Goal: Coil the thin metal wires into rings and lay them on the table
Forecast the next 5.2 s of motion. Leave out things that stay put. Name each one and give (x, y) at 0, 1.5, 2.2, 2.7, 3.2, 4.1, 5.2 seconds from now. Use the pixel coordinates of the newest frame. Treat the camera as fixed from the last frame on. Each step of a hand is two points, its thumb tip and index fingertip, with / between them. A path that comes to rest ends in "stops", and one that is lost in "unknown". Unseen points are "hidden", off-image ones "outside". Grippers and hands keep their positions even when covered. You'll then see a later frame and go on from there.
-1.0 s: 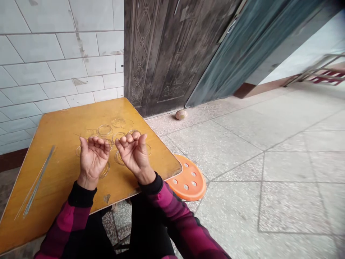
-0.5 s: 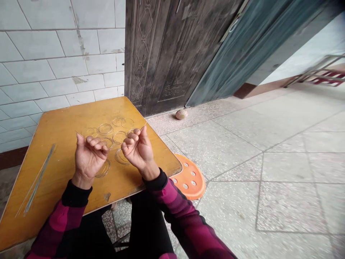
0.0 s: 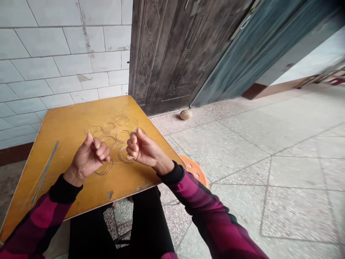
thin metal wire: (119, 162) (106, 167) (107, 176) (109, 178) (107, 150) (115, 146) (119, 145)
left hand: (92, 129)/(96, 148) (98, 145)/(101, 155) (101, 159)/(105, 166) (106, 161)/(107, 166) (103, 142)/(102, 146) (109, 148)/(102, 151) (112, 144)/(110, 149)
right hand: (134, 126)/(134, 142) (107, 145)/(116, 154) (106, 159)/(117, 163) (110, 157)/(116, 161) (113, 136)/(109, 138) (109, 177)/(124, 121) (112, 163)/(127, 118)

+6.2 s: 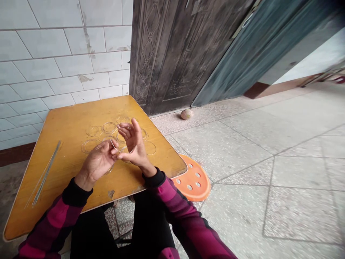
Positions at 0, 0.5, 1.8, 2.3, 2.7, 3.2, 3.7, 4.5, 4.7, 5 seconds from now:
thin metal wire: (121, 142) (122, 142) (120, 141) (120, 140) (116, 140) (122, 141) (131, 153) stops
left hand: (109, 143)/(113, 143) (109, 143)/(114, 144) (105, 138)/(114, 142) (117, 146)/(115, 144) (109, 139)/(108, 139) (115, 143)/(115, 145) (125, 152)/(125, 151) (76, 169)/(75, 164) (41, 176)/(42, 174) (42, 174)/(40, 175)
right hand: (119, 161)/(132, 116) (117, 161)/(128, 119) (115, 160)/(126, 122) (116, 160)/(128, 121) (134, 140)/(129, 120) (130, 138)/(129, 134) (137, 145)/(139, 149) (142, 171)/(140, 172) (137, 181)/(135, 180) (138, 180)/(136, 180)

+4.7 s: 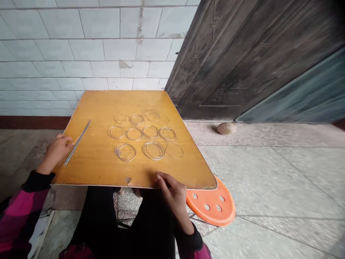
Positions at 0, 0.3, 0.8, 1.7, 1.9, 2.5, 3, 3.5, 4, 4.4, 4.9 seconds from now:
thin metal wire: (71, 146) (68, 150) (86, 147) (143, 139) (141, 129) (154, 110) (149, 118) (159, 120) (159, 129) (153, 137) (154, 140)
right hand: (158, 176)/(154, 175) (159, 176)/(155, 175) (157, 176)/(154, 175) (144, 146)/(135, 143) (145, 151)/(138, 148) (207, 89)/(177, 107) (190, 83)/(173, 103) (179, 95)/(172, 122) (160, 116)/(164, 135) (153, 131)/(159, 145) (149, 141)/(156, 150)

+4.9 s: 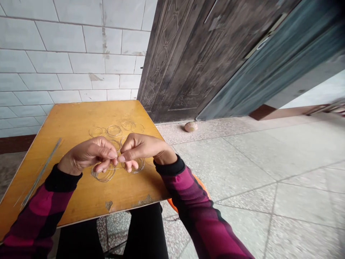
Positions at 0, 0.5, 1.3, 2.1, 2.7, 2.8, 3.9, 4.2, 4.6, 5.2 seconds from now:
thin metal wire: (116, 168) (120, 146) (112, 138) (121, 133) (126, 133) stops
left hand: (116, 155)/(114, 165) (116, 140)/(116, 144) (108, 124)/(107, 128) (112, 127)/(108, 132) (118, 130)/(115, 135) (118, 130)/(115, 135) (113, 123)/(120, 132) (108, 120)/(121, 130) (114, 125)/(116, 133) (117, 132)/(115, 135)
right hand: (118, 163)/(128, 169) (121, 130)/(124, 143) (112, 145)/(106, 125) (113, 151)/(129, 110) (113, 152)/(138, 108) (113, 153)/(138, 108) (122, 152)/(136, 111) (122, 152)/(137, 110) (122, 151)/(137, 111) (124, 164)/(138, 106)

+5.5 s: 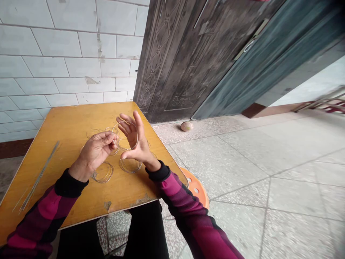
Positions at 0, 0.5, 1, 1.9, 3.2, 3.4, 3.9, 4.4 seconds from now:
right hand: (123, 164)/(133, 109) (119, 163)/(131, 111) (118, 161)/(128, 114) (117, 155)/(130, 117) (120, 151)/(137, 112) (118, 150)/(136, 112) (119, 152)/(132, 115) (119, 151)/(135, 114)

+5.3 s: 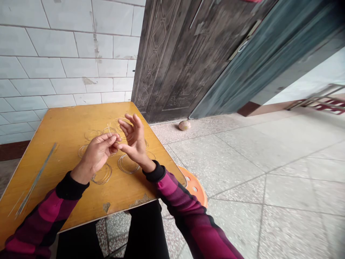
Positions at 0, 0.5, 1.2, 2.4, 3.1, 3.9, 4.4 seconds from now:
thin metal wire: (120, 139) (117, 143) (120, 141) (121, 146) (128, 163) stops
thin metal wire: hidden hidden hidden hidden (22, 193) (17, 194) outside
left hand: (118, 137)/(117, 137) (112, 136)/(113, 141) (117, 140)/(116, 146) (114, 135)/(114, 138) (65, 214)/(70, 209) (26, 181)/(25, 183) (16, 176)/(15, 175)
right hand: (118, 149)/(133, 115) (123, 133)/(122, 121) (121, 133)/(120, 137) (129, 140)/(130, 143) (150, 157)/(150, 155) unknown

